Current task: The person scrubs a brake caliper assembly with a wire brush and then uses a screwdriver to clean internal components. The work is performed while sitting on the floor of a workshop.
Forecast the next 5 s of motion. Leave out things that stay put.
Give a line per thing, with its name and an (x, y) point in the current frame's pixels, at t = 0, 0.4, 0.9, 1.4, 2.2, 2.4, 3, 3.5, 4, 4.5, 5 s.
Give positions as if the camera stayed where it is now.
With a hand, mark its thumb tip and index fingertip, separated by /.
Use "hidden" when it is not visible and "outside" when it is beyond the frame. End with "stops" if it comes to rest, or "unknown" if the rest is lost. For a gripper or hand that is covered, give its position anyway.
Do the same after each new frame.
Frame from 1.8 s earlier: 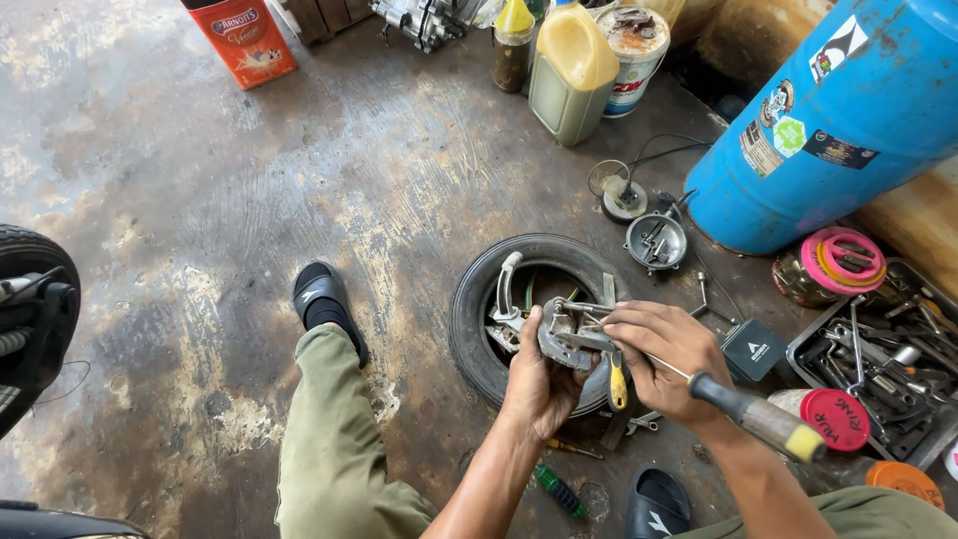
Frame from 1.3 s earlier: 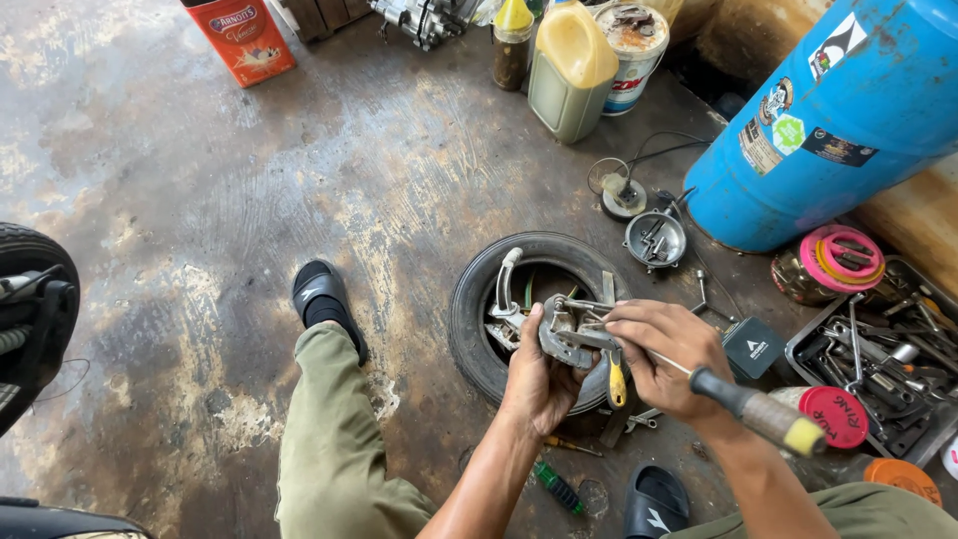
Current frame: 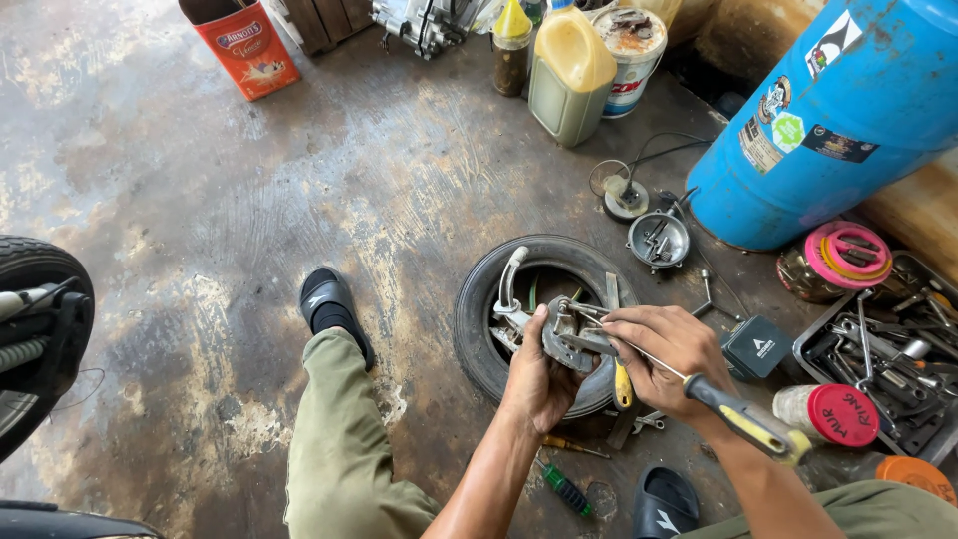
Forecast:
left hand: (539, 307)/(569, 320) (541, 304)/(562, 315) (538, 305)/(559, 309) (529, 309)/(553, 303) (529, 308)/(554, 303) (526, 309)/(552, 302) (526, 310)/(552, 301) (530, 309)/(549, 302) (531, 307)/(549, 302) (530, 312)/(562, 314) (527, 312)/(564, 315)

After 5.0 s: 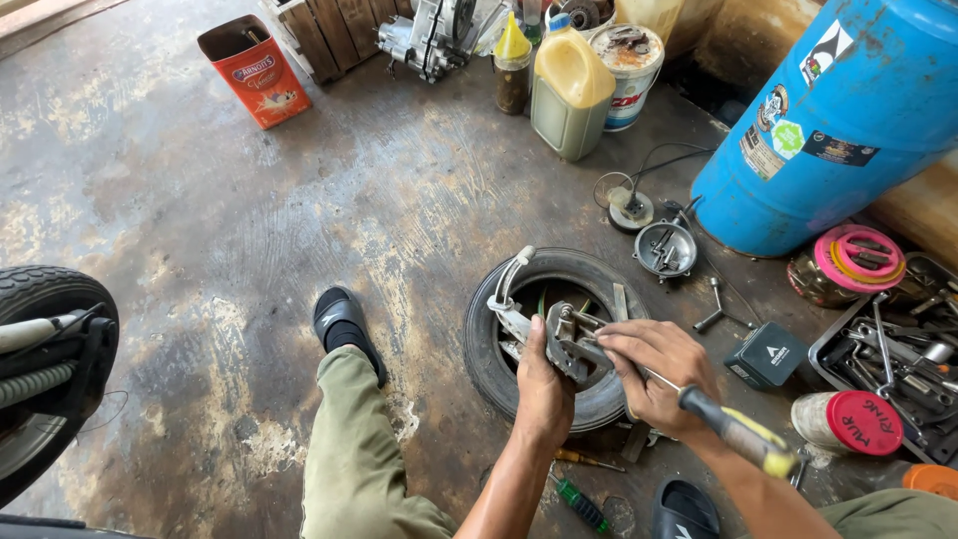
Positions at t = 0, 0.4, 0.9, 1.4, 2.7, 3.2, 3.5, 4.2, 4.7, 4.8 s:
grey metal brake assembly with lever: (560, 338) (561, 338) (560, 338) (557, 334) (562, 321) (551, 309) (556, 306) (567, 308) stops
long screwdriver with grey and yellow handle: (689, 397) (691, 402) (693, 400) (696, 412) (772, 414) (758, 398) (730, 389) (718, 385) stops
left hand: (533, 322)/(569, 324) (534, 322)/(570, 324) (536, 319)/(555, 314) (537, 315)/(554, 312) (534, 327)/(527, 289) (529, 327)/(525, 284) (547, 332)/(536, 285) (560, 334)/(548, 290) stops
right hand: (609, 353)/(597, 345) (611, 356)/(601, 348) (611, 346)/(604, 345) (615, 347)/(610, 344) (665, 333)/(655, 323) (640, 352)/(634, 336) (621, 336)/(610, 331) (618, 332)/(606, 330) stops

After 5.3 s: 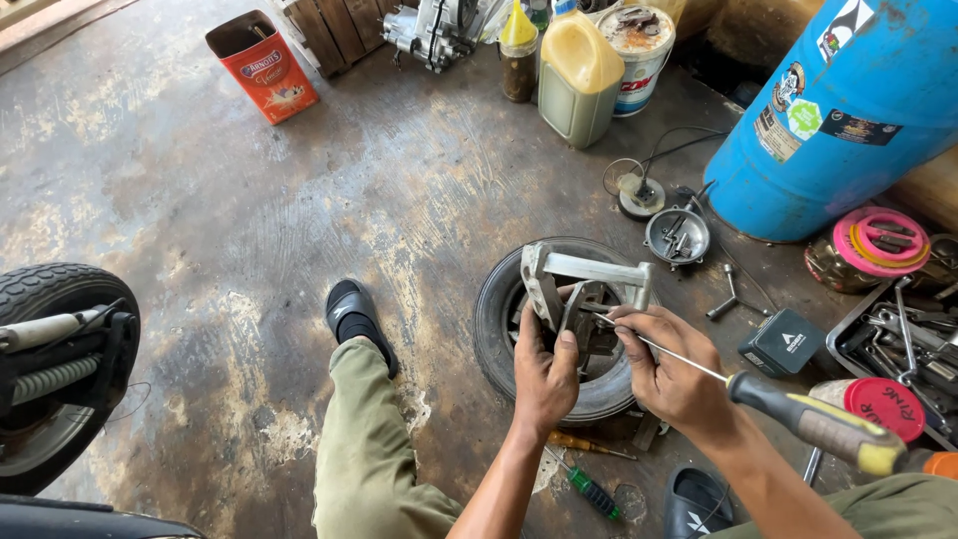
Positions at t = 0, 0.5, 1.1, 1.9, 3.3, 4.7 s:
long screwdriver with grey and yellow handle: (739, 388) (747, 372) (746, 378) (751, 377) (760, 370) (800, 339)
right hand: (616, 328)/(614, 325) (617, 328)/(612, 330) (610, 333)/(608, 336) (613, 327)/(609, 329) (623, 327)/(620, 332) (661, 316)/(648, 325)

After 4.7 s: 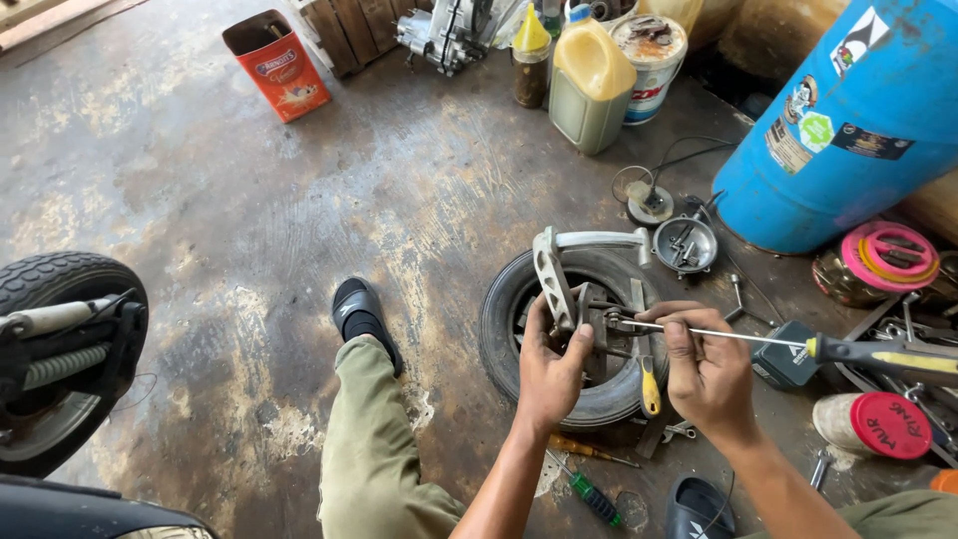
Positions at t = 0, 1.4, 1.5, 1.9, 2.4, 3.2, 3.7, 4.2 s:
long screwdriver with grey and yellow handle: (811, 347) (730, 407) (728, 405) (719, 401) (713, 397) (723, 374) (719, 363) (705, 388)
left hand: (585, 334)/(561, 292) (601, 338)/(581, 302) (598, 336)/(578, 301) (603, 335)/(575, 303) (601, 338)/(575, 309) stops
right hand: (671, 321)/(657, 329) (620, 340)/(611, 339) (615, 342)/(608, 341) (618, 336)/(613, 332) (613, 331)/(608, 330) (618, 326)/(606, 326) (615, 325)/(610, 325) (614, 334)/(604, 333)

